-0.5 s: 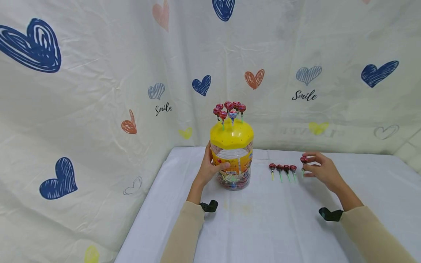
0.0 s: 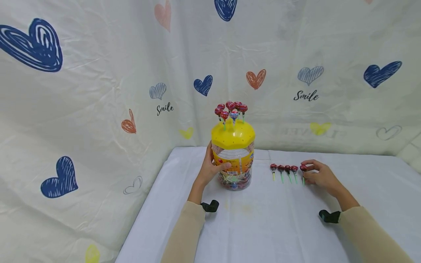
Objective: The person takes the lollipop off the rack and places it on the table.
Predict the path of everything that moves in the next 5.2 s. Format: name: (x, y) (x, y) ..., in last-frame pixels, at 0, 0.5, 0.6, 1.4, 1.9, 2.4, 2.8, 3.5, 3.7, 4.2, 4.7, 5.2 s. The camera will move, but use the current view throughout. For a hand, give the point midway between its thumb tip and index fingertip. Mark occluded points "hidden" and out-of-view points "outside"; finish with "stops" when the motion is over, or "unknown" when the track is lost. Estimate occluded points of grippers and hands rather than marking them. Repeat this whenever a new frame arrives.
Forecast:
blue lollipop with yellow stick: (234, 116) (234, 116) (234, 116) (234, 116) (234, 116) (236, 113) (245, 111) (280, 125) (286, 132) (304, 143) (314, 152) (315, 165)
right hand: (307, 170) (308, 170) (308, 169) (267, 126) (243, 116) (242, 111) (252, 108) (285, 123) (293, 130) (310, 142) (319, 151) (319, 162)

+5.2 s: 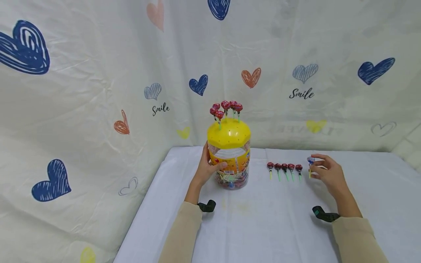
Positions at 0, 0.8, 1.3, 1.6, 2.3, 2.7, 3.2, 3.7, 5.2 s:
red lollipop with green stick: (239, 110) (239, 110) (239, 110) (239, 110) (239, 110) (239, 104) (252, 100) (265, 122) (272, 183)
right hand: (315, 160) (315, 169) (314, 165) (298, 146) (246, 108) (245, 102) (256, 99) (269, 122) (276, 182)

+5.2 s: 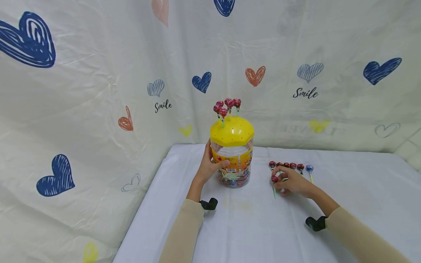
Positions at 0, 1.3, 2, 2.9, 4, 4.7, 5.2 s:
red lollipop with yellow stick: (230, 105) (230, 105) (231, 106) (245, 90) (285, 133) (283, 174) (283, 182)
right hand: (278, 181) (261, 117) (238, 104) (250, 88) (289, 131) (287, 173) (287, 182)

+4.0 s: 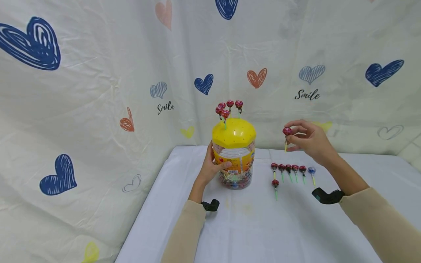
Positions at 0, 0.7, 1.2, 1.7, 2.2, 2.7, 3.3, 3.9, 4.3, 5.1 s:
red lollipop with yellow stick: (287, 134) (285, 175) (284, 184) stops
dark red lollipop with green stick: (239, 107) (239, 107) (239, 107) (239, 107) (239, 107) (239, 107) (243, 96) (270, 103) (283, 122) (292, 159)
right hand: (291, 132) (289, 175) (289, 183) (287, 159) (263, 118) (248, 107) (248, 94) (275, 101) (288, 120) (296, 158)

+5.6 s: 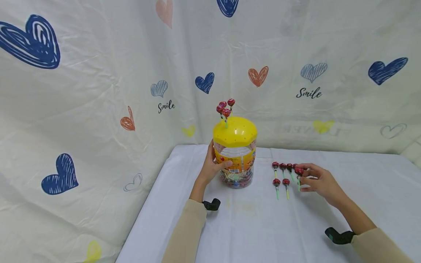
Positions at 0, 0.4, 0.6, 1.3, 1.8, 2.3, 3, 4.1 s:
dark red lollipop with green stick: (299, 174) (297, 183) (296, 184) stops
bright red lollipop with green stick: (226, 115) (226, 115) (226, 115) (226, 115) (226, 115) (226, 115) (226, 115) (260, 117)
right hand: (303, 173) (301, 183) (301, 183) (301, 184) (282, 156) (245, 116) (231, 113) (263, 115)

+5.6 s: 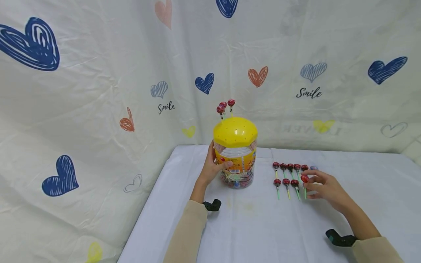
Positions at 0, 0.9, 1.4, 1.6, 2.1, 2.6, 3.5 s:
red lollipop with yellow stick: (232, 104) (232, 104) (232, 104) (232, 104) (232, 104) (232, 104) (235, 96)
right hand: (307, 180) (309, 186) (304, 175) (294, 164) (257, 120) (242, 104) (238, 93)

